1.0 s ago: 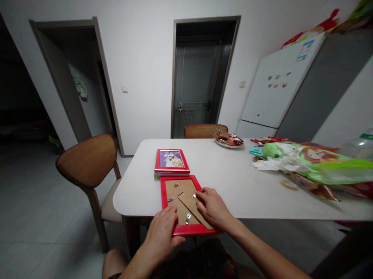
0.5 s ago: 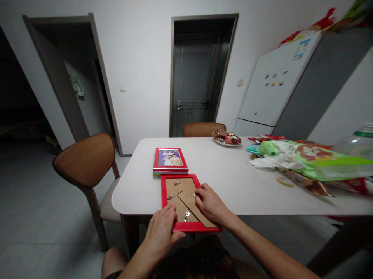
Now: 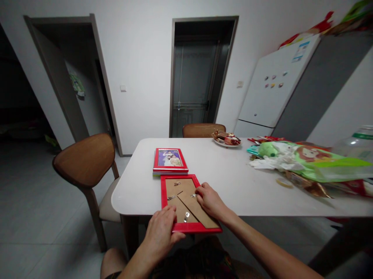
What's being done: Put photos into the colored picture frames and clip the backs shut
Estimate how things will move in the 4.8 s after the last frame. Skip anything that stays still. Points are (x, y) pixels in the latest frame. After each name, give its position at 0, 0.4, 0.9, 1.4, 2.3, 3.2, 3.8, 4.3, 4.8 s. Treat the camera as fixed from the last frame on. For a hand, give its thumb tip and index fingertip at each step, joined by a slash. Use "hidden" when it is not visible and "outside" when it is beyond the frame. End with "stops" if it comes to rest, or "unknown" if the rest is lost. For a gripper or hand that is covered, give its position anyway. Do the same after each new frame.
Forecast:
red picture frame with red-dress couple photo: (186, 201) (186, 203) (186, 202) (185, 203) (184, 202) (182, 202) (182, 203) (183, 203) (205, 201)
left hand: (183, 236)/(179, 213) (183, 237)/(179, 215) (183, 237)/(179, 213) (182, 236)/(177, 213) (180, 236)/(176, 216) (179, 236)/(176, 212) (179, 239)/(175, 211) (184, 241)/(184, 217) (206, 237)/(204, 214)
right hand: (199, 194)/(196, 196) (200, 195)/(196, 195) (199, 196)/(196, 198) (197, 202)/(190, 199) (183, 214)/(176, 205) (166, 196)/(167, 199) (173, 182)/(174, 184) (177, 176)/(179, 178) (203, 205)/(197, 215)

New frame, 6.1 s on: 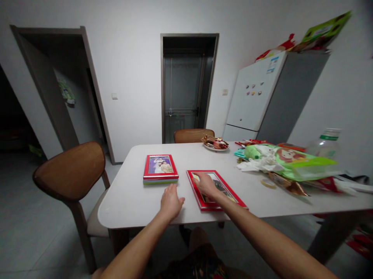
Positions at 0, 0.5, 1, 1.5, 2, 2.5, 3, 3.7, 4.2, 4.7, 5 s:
red picture frame for purple wedding photo: (160, 166) (159, 169) (166, 194) (164, 211) (165, 212) (164, 212) stops
purple wedding photo with cream paper backing: (160, 165) (159, 167) (167, 193) hidden hidden hidden hidden hidden hidden hidden hidden
left hand: (182, 199)/(177, 186) (158, 187)/(154, 181) (159, 195)/(158, 183) (182, 238)/(190, 224) (169, 247)/(169, 224) (164, 251)/(161, 225) (164, 250)/(162, 226) (164, 250)/(162, 225) (164, 252)/(160, 219) (163, 250)/(159, 218) (164, 250)/(162, 221)
right hand: (194, 178)/(193, 173) (161, 182)/(160, 179) (169, 179)/(170, 169) (179, 204)/(177, 190) (182, 206)/(176, 199) (175, 199)/(173, 199) (164, 228)/(159, 230) (148, 203)/(148, 204) (158, 193)/(159, 192) (157, 194)/(156, 193) (159, 202)/(158, 197)

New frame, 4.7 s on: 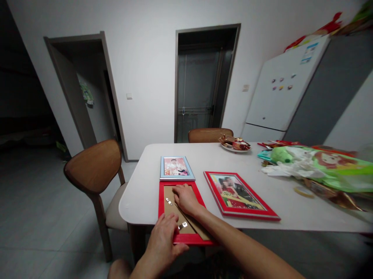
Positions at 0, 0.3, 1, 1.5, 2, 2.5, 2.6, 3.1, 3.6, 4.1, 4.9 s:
red picture frame for purple wedding photo: (182, 212) (183, 213) (186, 224) (184, 212) (185, 212) (189, 210) (188, 209) (189, 212) (189, 214) (191, 215) (191, 221)
brown backing board with stand and clips: (181, 209) (181, 210) (178, 197) (145, 204) (145, 206) (131, 203) stops
purple wedding photo with cream paper backing: hidden hidden hidden (183, 210) (184, 210) (186, 206) (184, 205) (159, 206) (161, 213) (162, 212) (161, 196)
left hand: (184, 251)/(178, 218) (186, 251)/(182, 222) (163, 207)/(158, 200) (127, 207)/(124, 205) (135, 212)/(134, 202) (202, 242)/(194, 213) (208, 244)/(198, 210) (153, 216)/(147, 198) (145, 227)/(141, 214) (153, 243)/(163, 221) (150, 201)/(150, 191)
right hand: (175, 194)/(174, 192) (178, 201)/(176, 196) (181, 203)/(177, 192) (199, 206)/(197, 196) (202, 206)/(197, 195) (201, 199)/(199, 181) (197, 197)/(198, 178) (203, 200)/(201, 187) (203, 205)/(201, 197) (196, 206)/(193, 196) (175, 202)/(171, 198)

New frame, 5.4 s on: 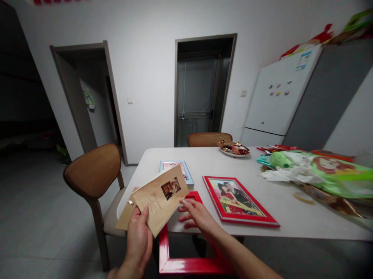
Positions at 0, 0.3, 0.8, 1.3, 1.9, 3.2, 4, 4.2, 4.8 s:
red picture frame for purple wedding photo: (189, 232) (189, 232) (191, 231) (189, 227) (188, 224) (187, 222) (189, 218) stops
brown backing board with stand and clips: (126, 212) (126, 212) (126, 212) (126, 212) (126, 212) (164, 209) (187, 215) stops
purple wedding photo with cream paper backing: (160, 198) (176, 202) (192, 223) (188, 222) (186, 219) (190, 201) hidden hidden hidden
left hand: (150, 206)/(149, 196) (171, 218)/(169, 202) outside/(176, 227) (178, 275)/(176, 228) (179, 266)/(183, 232) (156, 232)/(157, 212) (188, 256)/(185, 231) stops
right hand: (180, 205)/(177, 205) (193, 199)/(193, 191) (203, 206)/(197, 197) (195, 208)/(191, 200) (185, 226)/(181, 206) (182, 228)/(172, 214) (198, 219)/(194, 212) (198, 211)/(198, 212) (197, 234)/(189, 230)

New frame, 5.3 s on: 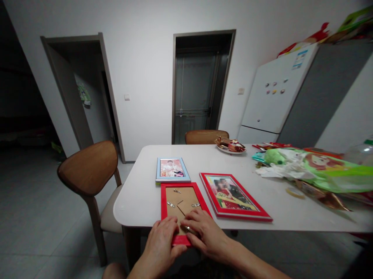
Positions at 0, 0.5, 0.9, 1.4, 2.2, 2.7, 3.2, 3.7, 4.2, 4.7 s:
red picture frame for purple wedding photo: (185, 212) (184, 213) (184, 213) (185, 213) (186, 214) (186, 213) (185, 214) (185, 214) (186, 203) (212, 185)
brown backing board with stand and clips: (184, 209) (183, 210) (183, 211) (183, 212) (184, 212) (184, 211) (184, 212) (184, 212) (187, 201) hidden
left hand: (184, 248)/(180, 223) (183, 250)/(180, 232) (183, 250)/(181, 230) (183, 252)/(179, 225) (182, 252)/(178, 225) (182, 252)/(179, 224) (182, 250)/(179, 222) (184, 253)/(180, 224) (187, 234)/(189, 219) (204, 190)/(190, 177)
right hand: (188, 232)/(181, 229) (171, 208)/(168, 211) (172, 209)/(167, 211) (177, 198)/(173, 195) (179, 191)/(179, 192) (181, 191)/(180, 192) (178, 189)/(180, 190) (178, 184)/(180, 189) (206, 191)/(203, 190) (223, 187)/(220, 177)

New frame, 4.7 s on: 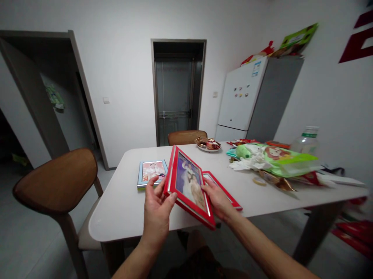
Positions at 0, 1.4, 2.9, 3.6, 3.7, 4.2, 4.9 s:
red picture frame for purple wedding photo: (188, 186) (207, 190) stops
purple wedding photo with cream paper backing: (190, 184) (207, 188) stops
light blue picture frame: (152, 171) (148, 180) (160, 221) stops
left hand: (177, 193)/(165, 181) (147, 193)/(147, 194) (155, 264)/(158, 247) (156, 260)/(160, 240) (156, 260)/(159, 240) (155, 258)/(158, 245) (156, 259)/(159, 236)
right hand: (199, 186)/(197, 176) (152, 196)/(150, 192) (179, 215)/(175, 207) (154, 218)/(152, 216) (147, 221)/(145, 220) (146, 217)/(146, 215) (156, 200)/(154, 195)

